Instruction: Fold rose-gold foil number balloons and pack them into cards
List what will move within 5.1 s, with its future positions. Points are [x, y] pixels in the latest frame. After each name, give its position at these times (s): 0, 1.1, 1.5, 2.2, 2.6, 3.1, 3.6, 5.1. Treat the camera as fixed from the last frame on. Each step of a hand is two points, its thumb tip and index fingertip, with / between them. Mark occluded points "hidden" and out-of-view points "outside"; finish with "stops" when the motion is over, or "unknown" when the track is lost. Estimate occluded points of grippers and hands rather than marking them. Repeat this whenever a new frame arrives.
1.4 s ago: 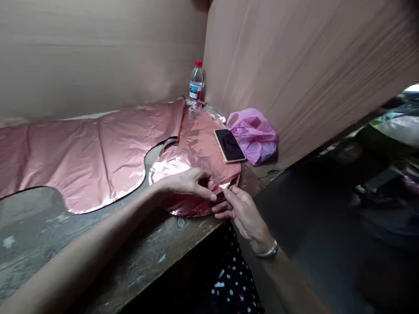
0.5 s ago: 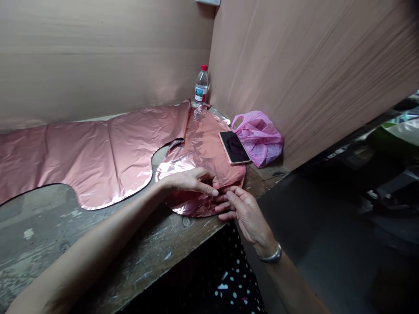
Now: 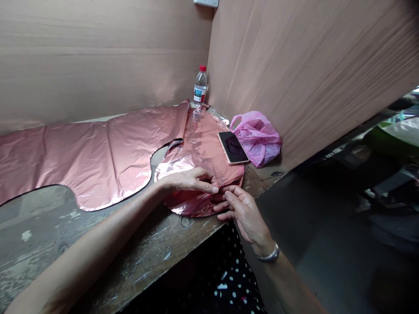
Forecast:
rose-gold foil number 3 balloon: [108, 160] [90, 154] [93, 157] [93, 158] [89, 159] [95, 156] [92, 158] [89, 160]
left hand: [219, 192]/[214, 192] [130, 161]/[126, 163] [138, 176]/[141, 178] [149, 177]/[152, 173] [168, 202]/[169, 190] [172, 180]/[172, 184] [173, 178]/[173, 181] [174, 179]/[177, 183]
right hand: [223, 190]/[222, 192] [174, 184]/[175, 182] [170, 187]/[176, 178] [171, 180]/[169, 176] [192, 194]/[189, 196] [194, 195]/[191, 198] [172, 211]/[176, 197] [182, 190]/[185, 187]

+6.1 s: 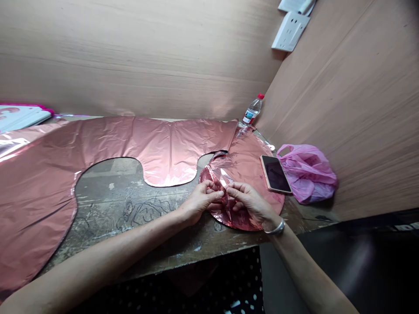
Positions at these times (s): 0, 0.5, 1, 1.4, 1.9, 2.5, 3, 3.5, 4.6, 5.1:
left hand: [231, 192]/[218, 190] [229, 191]/[219, 190] [221, 180]/[215, 182] [226, 164]/[220, 169] [225, 177]/[220, 173] [224, 180]/[216, 171] [224, 164]/[216, 169] [224, 165]/[221, 179] [225, 172]/[222, 183] [213, 170]/[215, 173]
right hand: [225, 190]/[223, 192] [224, 192]/[223, 193] [225, 196]/[225, 197] [228, 200]/[227, 204] [221, 174]/[222, 170] [219, 165]/[222, 171] [226, 162]/[226, 163] [228, 176]/[225, 175] [229, 183]/[222, 166] [247, 175]/[233, 165]

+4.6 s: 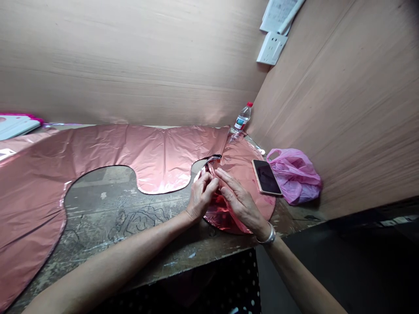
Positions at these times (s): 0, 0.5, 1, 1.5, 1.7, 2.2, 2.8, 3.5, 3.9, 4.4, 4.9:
rose-gold foil number 3 balloon: [162, 155] [162, 156] [164, 159] [166, 159] [168, 159] [169, 162] [172, 162] stops
left hand: [217, 178]/[215, 188] [206, 175]/[208, 178] [212, 204]/[215, 201] [217, 209]/[218, 205] [232, 222]/[231, 211] [229, 227]/[226, 226] [245, 231]/[244, 223] [258, 224]/[253, 223] [247, 216]/[243, 221] [238, 213]/[228, 216] [239, 212]/[227, 215]
right hand: [221, 188]/[214, 172] [237, 180]/[225, 171] [239, 215]/[236, 208] [236, 208]/[238, 213] [238, 205]/[238, 211] [248, 220]/[248, 224] [245, 212]/[245, 217] [249, 221]/[240, 219] [247, 219]/[244, 226] [237, 225]/[235, 224] [231, 220]/[230, 219]

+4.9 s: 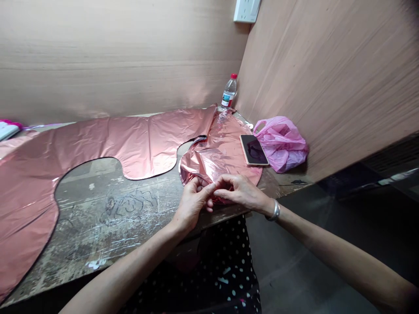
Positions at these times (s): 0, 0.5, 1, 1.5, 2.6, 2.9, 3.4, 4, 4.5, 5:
left hand: [218, 182]/[210, 188] [221, 182]/[212, 188] [218, 186]/[213, 187] [217, 187]/[214, 188] [224, 188]/[215, 191] [221, 188]/[214, 190] [221, 187]/[214, 190] [221, 188]/[214, 191] [220, 187]/[213, 191] [216, 191]/[213, 191]

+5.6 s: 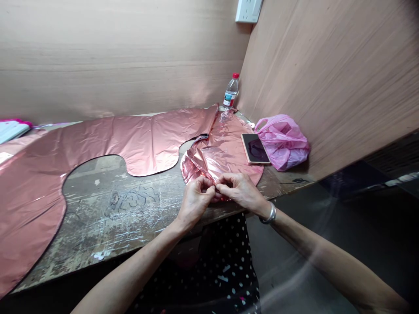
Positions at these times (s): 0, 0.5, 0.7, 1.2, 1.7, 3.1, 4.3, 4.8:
rose-gold foil number 3 balloon: [151, 140] [151, 140] [151, 140] [150, 141] [149, 140] [146, 134] [141, 134] [138, 131]
left hand: [218, 187]/[214, 188] [218, 187]/[213, 189] [218, 186]/[213, 189] [220, 188]/[214, 192] [215, 193]/[211, 193] [157, 153]/[160, 154] [156, 170]/[160, 156] [140, 142]/[137, 148]
right hand: [216, 186]/[217, 192] [217, 184]/[218, 189] [216, 184]/[217, 190] [218, 186]/[218, 191] [222, 176]/[219, 172] [215, 166]/[216, 167] [168, 159]/[165, 153] [167, 164]/[164, 160]

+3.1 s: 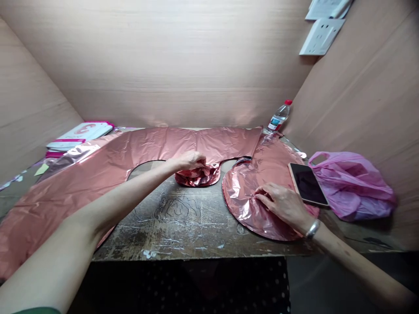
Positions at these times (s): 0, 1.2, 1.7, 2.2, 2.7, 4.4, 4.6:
rose-gold foil number 3 balloon: [196, 148] [193, 148] [191, 145] [193, 145] [192, 142] [190, 116] [190, 125]
left hand: [201, 167]/[202, 167] [200, 184]/[205, 171] [191, 155]/[186, 159] [185, 160]/[183, 166] [183, 160]/[186, 163] [196, 162]/[196, 157] [186, 160]/[180, 157]
right hand: [258, 193]/[258, 194] [212, 175]/[208, 168] [209, 180]/[206, 175] [208, 180]/[206, 176] [215, 159]/[206, 149] [211, 77]/[210, 81] [209, 90]/[206, 96]

